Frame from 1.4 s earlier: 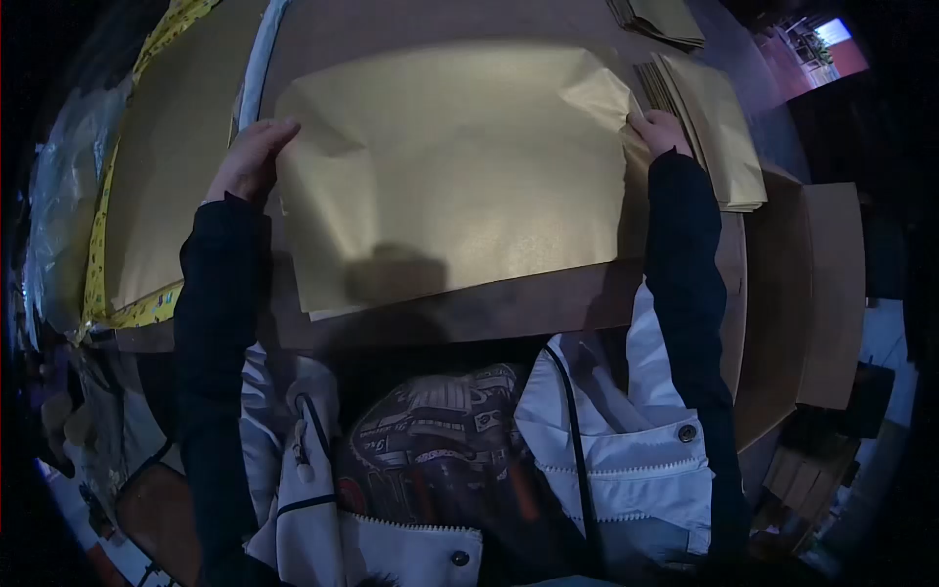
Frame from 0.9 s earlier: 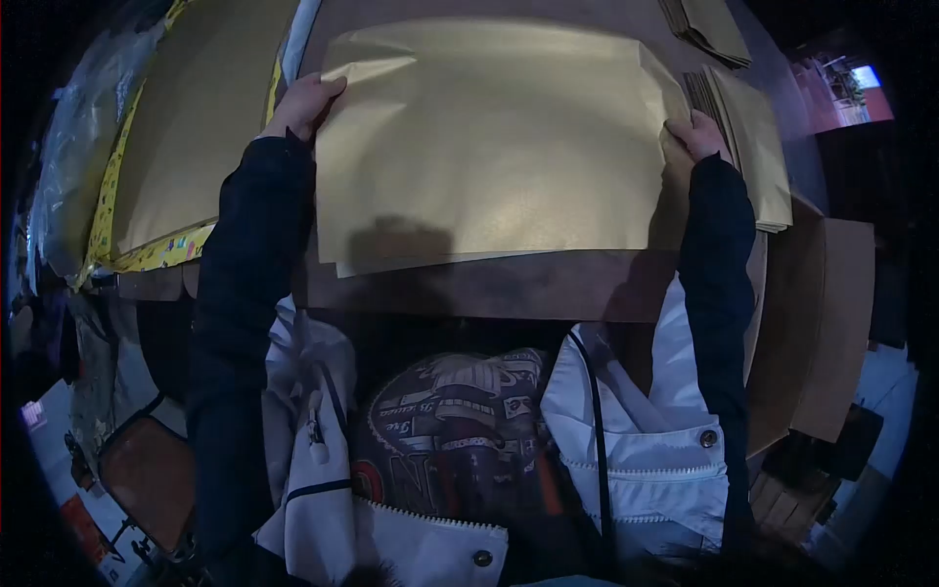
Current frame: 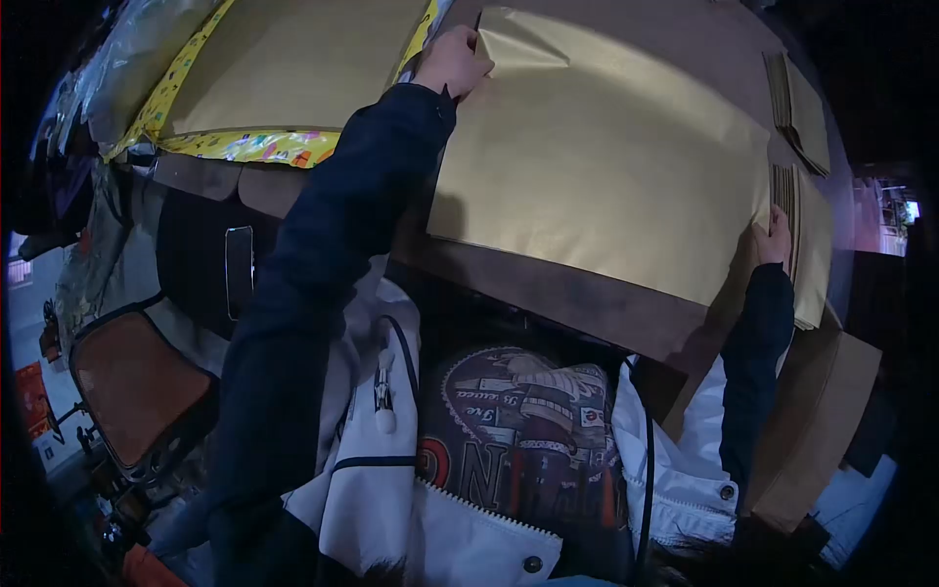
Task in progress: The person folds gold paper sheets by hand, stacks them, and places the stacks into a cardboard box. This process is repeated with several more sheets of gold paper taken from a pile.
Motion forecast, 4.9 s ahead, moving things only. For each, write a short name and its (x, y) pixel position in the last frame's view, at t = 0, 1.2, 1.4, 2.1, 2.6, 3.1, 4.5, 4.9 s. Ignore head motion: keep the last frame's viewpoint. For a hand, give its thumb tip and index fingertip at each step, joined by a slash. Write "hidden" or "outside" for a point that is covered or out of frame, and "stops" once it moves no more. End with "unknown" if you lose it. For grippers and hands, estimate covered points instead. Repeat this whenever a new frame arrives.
large gold paper sheet: (609, 154) (655, 186) (655, 184) (657, 183) (634, 185) (617, 164) (625, 164) (659, 176)
left hand: (490, 64)/(477, 42) (487, 64)/(489, 53) (495, 43)/(496, 38) (504, 32)/(495, 26) (505, 34)/(497, 27) (510, 36)/(504, 28) (509, 40)/(505, 31) (591, 170)/(606, 135)
right hand: (756, 222)/(770, 201) (659, 254)/(685, 231) stops

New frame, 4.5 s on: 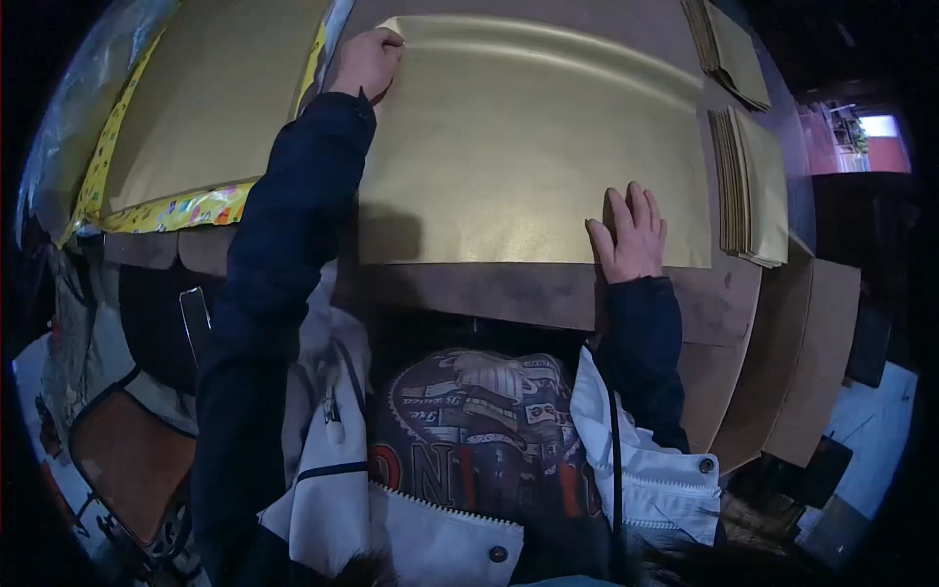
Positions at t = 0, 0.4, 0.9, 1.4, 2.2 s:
large gold paper sheet: (540, 144) (576, 148) (593, 139) (559, 139) (578, 140)
left hand: (402, 47)/(397, 39) (501, 159)/(510, 120) (534, 242)/(550, 180) (523, 158)/(526, 106) (434, 46)/(426, 17)
right hand: (592, 225)/(613, 192) (592, 227)/(616, 195) (551, 185)/(562, 146) (588, 78)/(602, 58) (449, 55)/(455, 28)

